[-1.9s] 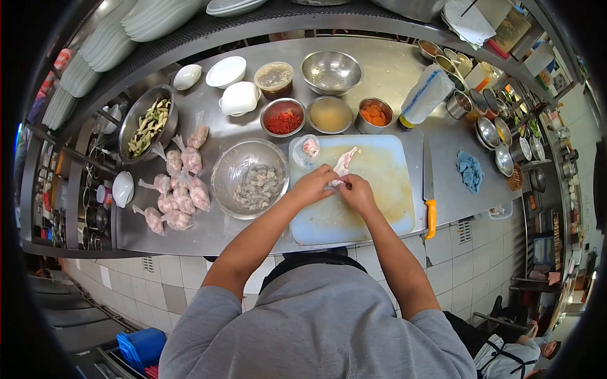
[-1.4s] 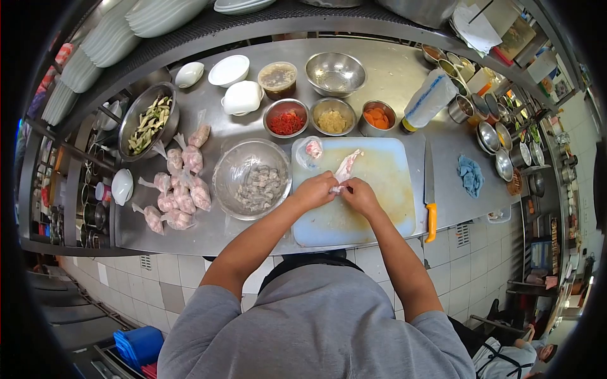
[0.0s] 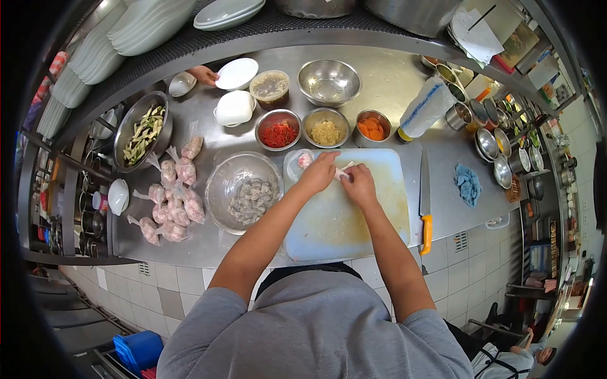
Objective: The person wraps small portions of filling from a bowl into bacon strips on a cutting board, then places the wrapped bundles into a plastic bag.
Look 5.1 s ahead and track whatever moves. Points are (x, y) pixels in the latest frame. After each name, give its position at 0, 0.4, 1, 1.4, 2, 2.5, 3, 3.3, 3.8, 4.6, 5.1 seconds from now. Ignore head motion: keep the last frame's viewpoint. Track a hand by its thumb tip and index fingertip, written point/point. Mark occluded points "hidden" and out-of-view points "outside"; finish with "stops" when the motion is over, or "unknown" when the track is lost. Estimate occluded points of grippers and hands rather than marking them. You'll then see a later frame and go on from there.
bacon strip: (342, 172) (340, 169) (329, 180) (319, 202) (306, 200) (303, 161) (310, 162) stops
clear plastic sheet: (237, 243) (237, 243) (237, 243) (237, 243) (237, 243) (237, 243) (237, 243) (237, 243) (237, 243) (258, 250) (258, 241)
left hand: (334, 167)/(338, 154) (324, 181)/(324, 172) (318, 169)/(334, 174) (313, 183)/(324, 187) (320, 199)/(323, 194) (295, 175)/(291, 166) (285, 170)/(285, 166) (285, 167)/(286, 167) (300, 167)/(299, 161) (257, 247)/(256, 243) (262, 241)/(258, 237)
right hand: (344, 180)/(348, 170) (341, 175)/(344, 165) (325, 185)/(331, 181) (330, 195)/(331, 181) (312, 215)/(304, 198) (301, 166)/(304, 152) (299, 168)/(292, 160) (316, 159)/(314, 147) (329, 160)/(329, 153) (289, 217)/(285, 215) (271, 222)/(263, 213)

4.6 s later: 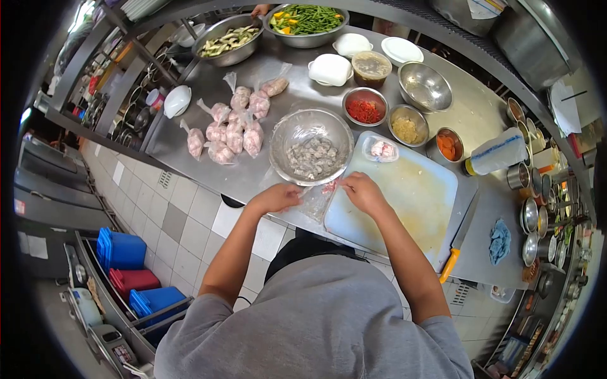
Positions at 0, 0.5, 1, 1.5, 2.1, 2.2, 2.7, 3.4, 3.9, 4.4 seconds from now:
bacon strip: (330, 188) (316, 182) (303, 187) (286, 178) (274, 171) (293, 162) (372, 196) (387, 212) (400, 208) (399, 208)
clear plastic sheet: (305, 203) (304, 196) (299, 196) (297, 199) (297, 186) stops
left hand: (302, 201)/(302, 197) (306, 199)/(303, 194) (290, 197)/(289, 192) (279, 184)/(286, 169) (281, 148)/(297, 117) (292, 140)/(311, 127) (362, 203)/(368, 199) (395, 202)/(395, 209) (391, 206)/(388, 202) (389, 204)/(387, 200)
right hand: (346, 187)/(343, 184) (325, 185)/(321, 173) (315, 188)/(314, 180) (294, 188)/(295, 176) (283, 160)/(286, 158) (298, 155)/(300, 155) (398, 185)/(398, 180) (406, 195)/(411, 187) (411, 202)/(414, 194) (411, 206)/(415, 197)

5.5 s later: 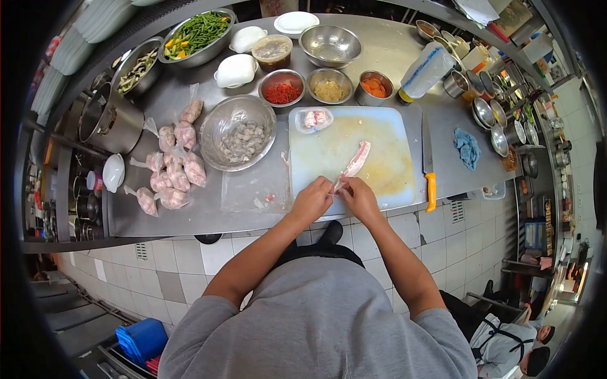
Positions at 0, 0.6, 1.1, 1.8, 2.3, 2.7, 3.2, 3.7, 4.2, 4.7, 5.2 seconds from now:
bacon strip: (354, 166) (354, 166) (352, 168) (354, 167) (351, 167) (341, 177) (343, 175) (351, 167) (356, 163) stops
left hand: (331, 196)/(329, 190) (335, 193)/(330, 188) (313, 191)/(308, 187) (334, 182)/(329, 175) (324, 188)/(320, 179) (295, 187)/(292, 180) (306, 202)/(298, 198) (330, 189)/(328, 182) (351, 176)/(348, 180) (348, 179)/(354, 169) (347, 191)/(352, 170)
right hand: (342, 192)/(342, 181) (347, 191)/(347, 180) (346, 181)/(345, 174) (358, 187)/(361, 184) (346, 195)/(340, 179) (345, 199)/(340, 188) (326, 197)/(322, 190) (334, 183)/(333, 182) (356, 164)/(357, 164) (359, 160)/(365, 158) (356, 179)/(355, 158)

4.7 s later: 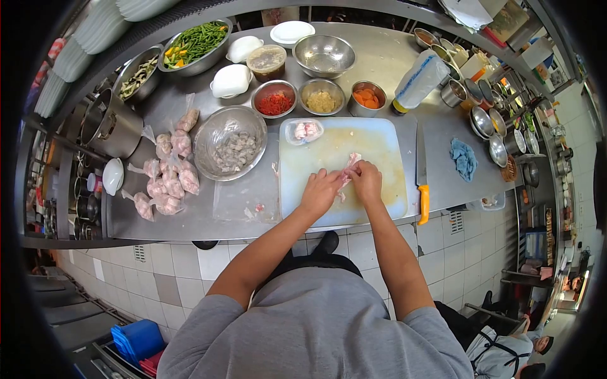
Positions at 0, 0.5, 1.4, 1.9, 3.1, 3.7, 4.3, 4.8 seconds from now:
bacon strip: (348, 171) (346, 171) (326, 185) stops
clear plastic sheet: (246, 200) (246, 200) (246, 200) (268, 213) (246, 202) stops
left hand: (336, 191)/(342, 181) (334, 203)/(340, 182) (259, 206)/(258, 198) (279, 207)/(277, 204) (226, 159)/(226, 155) (242, 146)/(242, 138) (224, 135)/(227, 133) (228, 168)/(229, 165)
right hand: (348, 172)/(354, 170) (344, 191)/(343, 170) (309, 215)/(312, 193) (331, 207)/(334, 198) (311, 188)/(312, 180) (297, 203)/(297, 195) (268, 183)/(267, 168) (256, 174)/(259, 168)

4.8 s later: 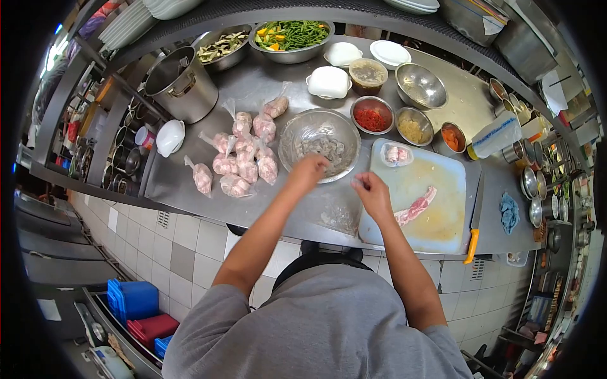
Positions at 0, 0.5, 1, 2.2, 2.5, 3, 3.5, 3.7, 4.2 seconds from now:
bacon strip: (414, 208) (414, 208) (414, 208) (423, 207) stops
raw peeled shrimp: (325, 167) (336, 168) (418, 209) (405, 215) stops
left hand: (324, 170)/(325, 167) (321, 165)/(324, 163) (386, 222)/(388, 213) (400, 217)/(404, 211) (399, 218)/(403, 215) stops
right hand: (355, 185)/(357, 180) (344, 176)/(345, 161) (415, 212)/(419, 203) (405, 219)/(409, 217) (408, 219)/(415, 215) (407, 222)/(412, 218) (411, 221)/(415, 216) (412, 222)/(416, 216) (409, 227)/(413, 221)

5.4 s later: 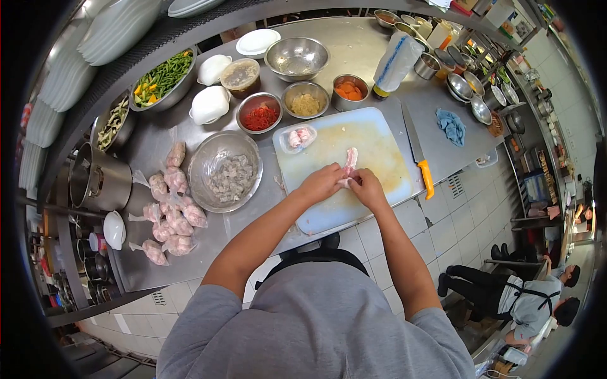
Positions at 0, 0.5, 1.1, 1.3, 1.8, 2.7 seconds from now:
bacon strip: (349, 169) (350, 171) (352, 164) (353, 164) (354, 158) (318, 181)
left hand: (342, 188)/(346, 177) (345, 187)/(345, 182) (349, 175)/(349, 169) (349, 170)/(351, 162) (351, 160)/(348, 151) (325, 167)/(325, 163)
right hand: (350, 186)/(353, 179) (350, 189)/(351, 180) (354, 182)/(354, 171) (352, 173)/(354, 164) (355, 164)/(354, 153) (318, 187)/(308, 168)

